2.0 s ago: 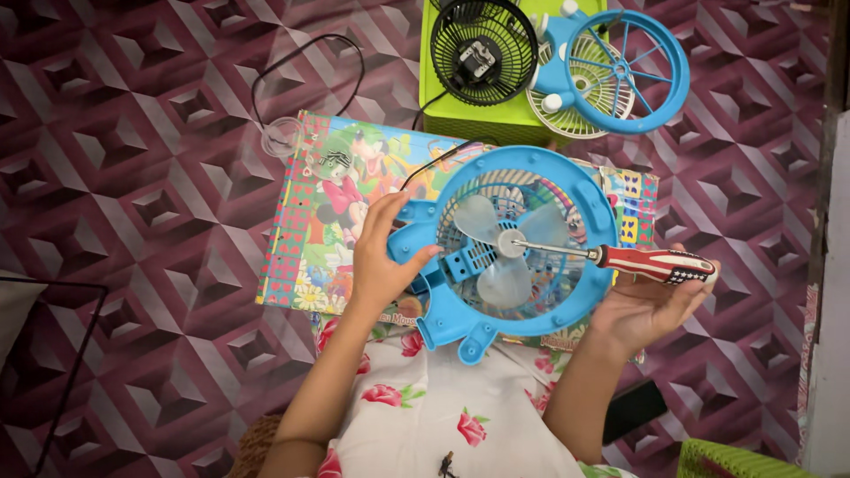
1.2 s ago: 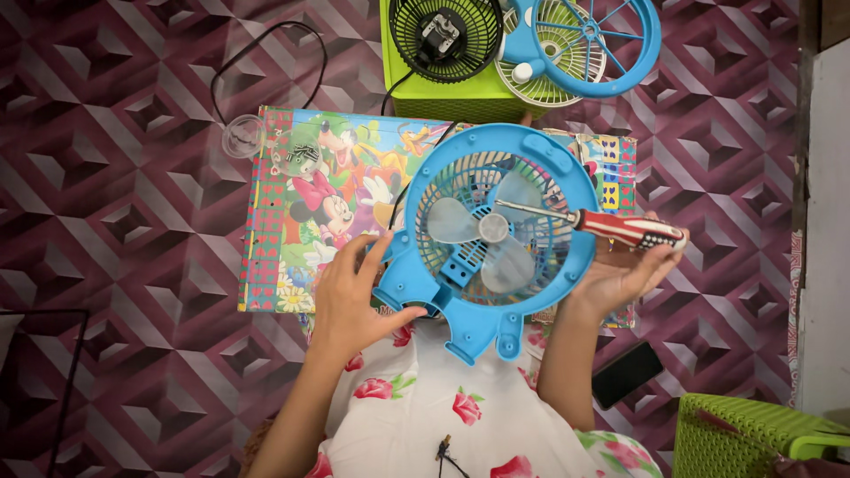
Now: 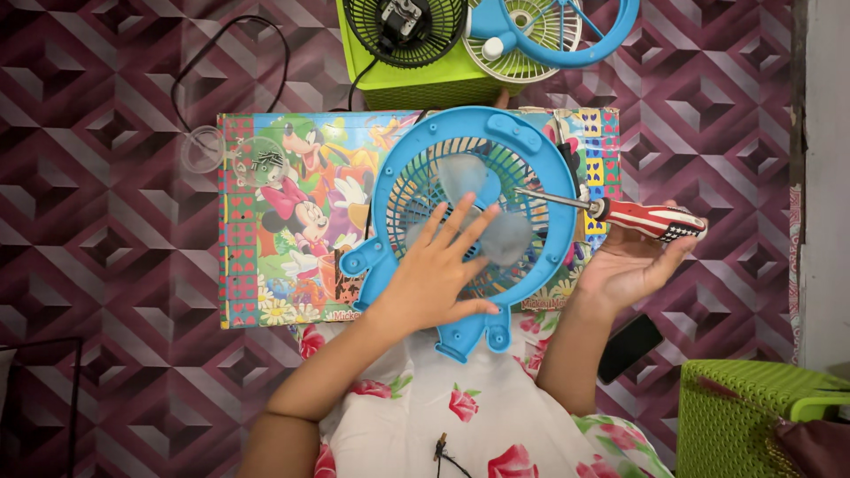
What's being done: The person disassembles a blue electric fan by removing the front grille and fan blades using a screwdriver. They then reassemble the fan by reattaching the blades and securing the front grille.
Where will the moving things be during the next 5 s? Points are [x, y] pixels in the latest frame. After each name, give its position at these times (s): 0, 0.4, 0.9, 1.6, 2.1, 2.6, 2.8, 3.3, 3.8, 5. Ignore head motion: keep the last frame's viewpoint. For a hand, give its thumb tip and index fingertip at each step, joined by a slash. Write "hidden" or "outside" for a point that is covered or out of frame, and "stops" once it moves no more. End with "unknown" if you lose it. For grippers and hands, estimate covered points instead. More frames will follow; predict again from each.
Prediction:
screwdriver with stars-and-stripes handle: [619, 212] [615, 240] [550, 239] [527, 235] [510, 231] [508, 228] [510, 227] [510, 227] [513, 225] [518, 226]
left hand: [501, 316]/[484, 263] [486, 313]/[485, 257] [432, 284]/[418, 239] [434, 289]/[422, 246] stops
right hand: [693, 246]/[697, 218] [686, 264]/[732, 237] [565, 259]/[622, 222] [529, 252]/[574, 217] [510, 251]/[543, 209] [500, 249]/[536, 211] [520, 244]/[541, 209] [499, 244]/[531, 211] [514, 244]/[544, 200] [510, 240]/[546, 202]

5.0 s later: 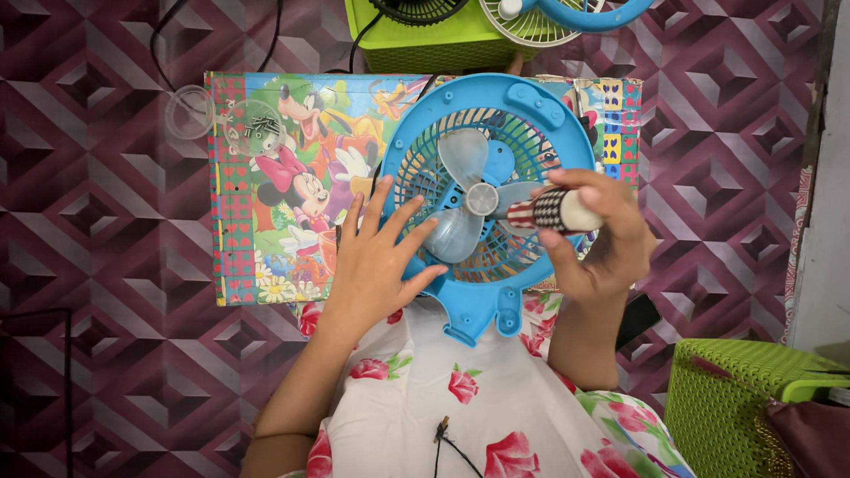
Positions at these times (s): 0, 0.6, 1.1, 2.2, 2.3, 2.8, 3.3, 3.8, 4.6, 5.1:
screwdriver with stars-and-stripes handle: [547, 212] [532, 220] [544, 222] [550, 228] [556, 226] [552, 221] [553, 220] [529, 233] [531, 201] [538, 214]
right hand: [536, 227]/[584, 188] [538, 238]/[549, 194] [556, 250]/[577, 198] [583, 251]/[596, 206] [590, 254]/[603, 202] [583, 247]/[597, 200] [583, 245]/[598, 197] [532, 261]/[552, 222] [549, 216]/[564, 178] [552, 258]/[565, 203]

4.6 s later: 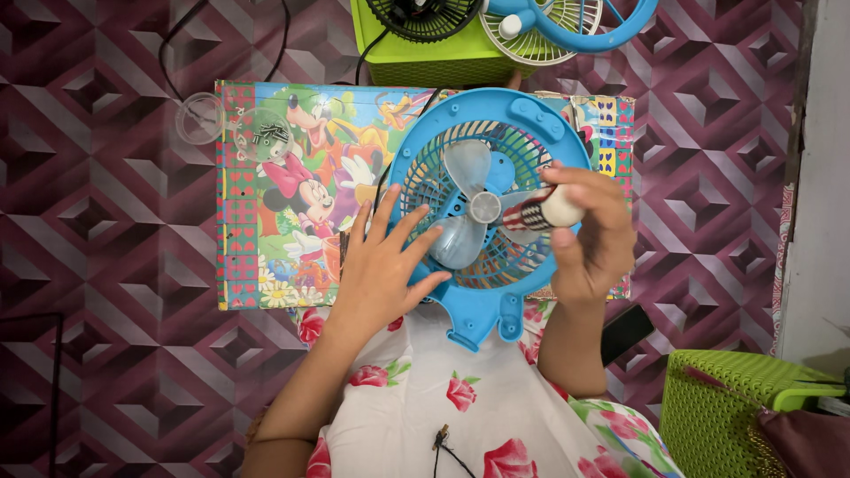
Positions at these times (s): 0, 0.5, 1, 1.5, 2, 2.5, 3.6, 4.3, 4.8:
blue fan housing with rear grille: [489, 200] [489, 200] [489, 198] [489, 197] [489, 197] [489, 196] [490, 198] [476, 175] [478, 171]
screwdriver with stars-and-stripes handle: [537, 212] [545, 226] [545, 221] [543, 227] [547, 222] [545, 223] [550, 225] [542, 221] [517, 233]
translucent fan blades with motor and blue mount: [485, 207] [485, 206] [485, 206] [486, 205] [486, 206] [486, 205] [489, 208] [476, 181] [477, 173]
left hand: [446, 276]/[438, 231] [447, 276]/[437, 231] [446, 276]/[436, 231] [447, 274]/[437, 229] [446, 274]/[437, 229] [446, 274]/[436, 229] [485, 246]/[472, 164] [472, 224]/[459, 137] [476, 217]/[463, 131]
right hand: [555, 228]/[569, 191] [558, 270]/[571, 215] [566, 240]/[600, 207] [564, 267]/[578, 221] [578, 243]/[596, 202] [579, 253]/[584, 209] [554, 246]/[583, 204] [517, 219]/[562, 181] [512, 237]/[510, 188]

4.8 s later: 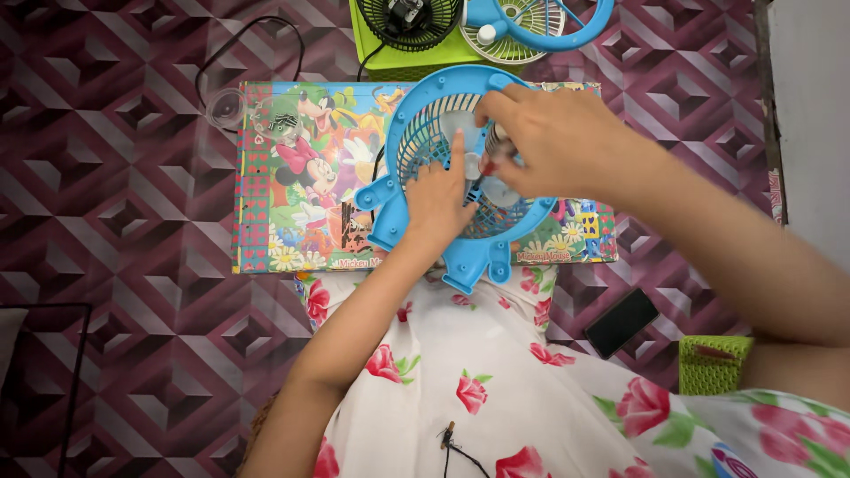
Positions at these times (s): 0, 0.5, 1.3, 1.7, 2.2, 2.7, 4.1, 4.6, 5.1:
blue fan housing with rear grille: [473, 165] [473, 159] [472, 158] [471, 155] [468, 156] [460, 151] [392, 150] [405, 162] [373, 149]
screwdriver with stars-and-stripes handle: [497, 158] [513, 154] [517, 157] [512, 144] [522, 150] [684, 148] [689, 175] [652, 178] [641, 181]
translucent fan blades with motor and blue mount: [471, 166] [473, 162] [472, 161] [473, 158] [470, 157] [455, 148] [389, 169] [382, 169] [359, 156]
left hand: [476, 210]/[456, 129] [474, 206]/[456, 127] [473, 205]/[457, 127] [472, 201]/[462, 125] [475, 202]/[462, 114] [468, 188]/[431, 95] [424, 187]/[406, 114] [440, 181]/[419, 112] [427, 184]/[396, 93]
right hand: [494, 163]/[486, 119] [508, 140]/[523, 91] [493, 120]/[509, 72] [518, 159]/[504, 109] [512, 170]/[522, 121] [710, 177]/[771, 140] [732, 197]/[762, 193] [701, 190]/[723, 186] [689, 190]/[706, 188]

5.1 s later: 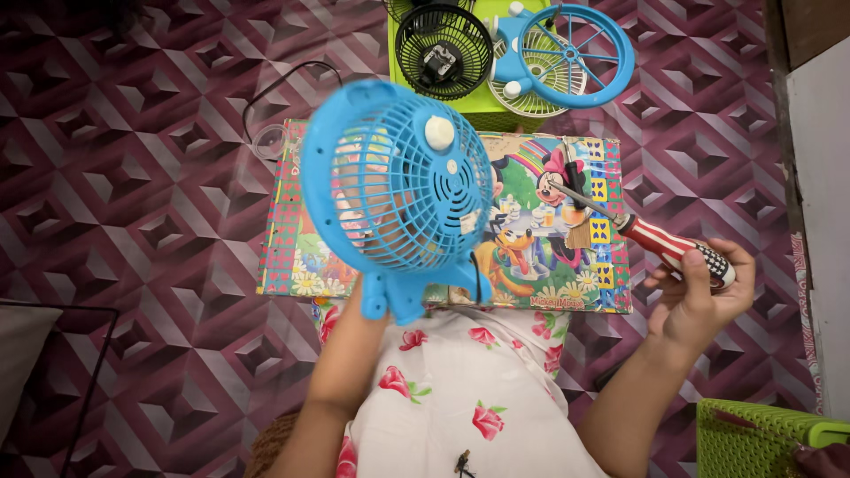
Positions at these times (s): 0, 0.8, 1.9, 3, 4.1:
blue fan housing with rear grille: [398, 190] [441, 198] [465, 221] [459, 243] [452, 208]
screwdriver with stars-and-stripes handle: [649, 236] [656, 238] [650, 229] [564, 241] [561, 258]
translucent fan blades with motor and blue mount: [385, 195] [456, 194] [461, 217] [459, 245] [419, 201]
left hand: [446, 224]/[423, 143] [449, 231]/[460, 130] [426, 270]/[467, 171] [438, 270]/[481, 193] [451, 232]/[380, 151]
right hand: [696, 247]/[712, 246] [700, 252]/[718, 251] [692, 240]/[706, 242] [573, 252]/[589, 254] [547, 255]/[561, 242]

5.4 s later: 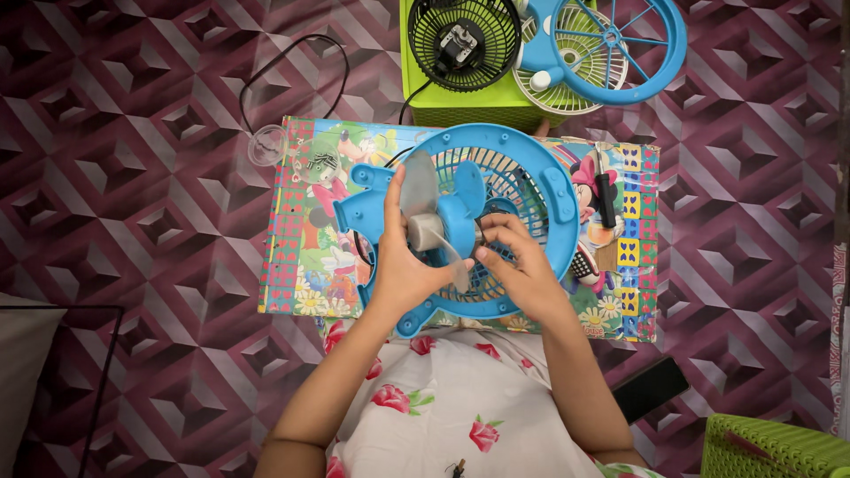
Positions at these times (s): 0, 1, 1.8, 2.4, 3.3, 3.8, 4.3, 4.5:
translucent fan blades with motor and blue mount: [445, 228] [450, 233] [461, 243] [462, 241] [466, 242] stops
left hand: [473, 264]/[396, 170] [475, 260]/[421, 186] [482, 266]/[442, 205] [484, 266]/[439, 202] [482, 276]/[440, 199] [476, 262]/[442, 208] [483, 272]/[447, 204] [482, 269]/[435, 205]
right hand: [477, 255]/[475, 248] [484, 250]/[485, 249] [495, 260]/[499, 253] [494, 260]/[497, 255] [499, 252]/[504, 250] [501, 258]/[506, 231] stops

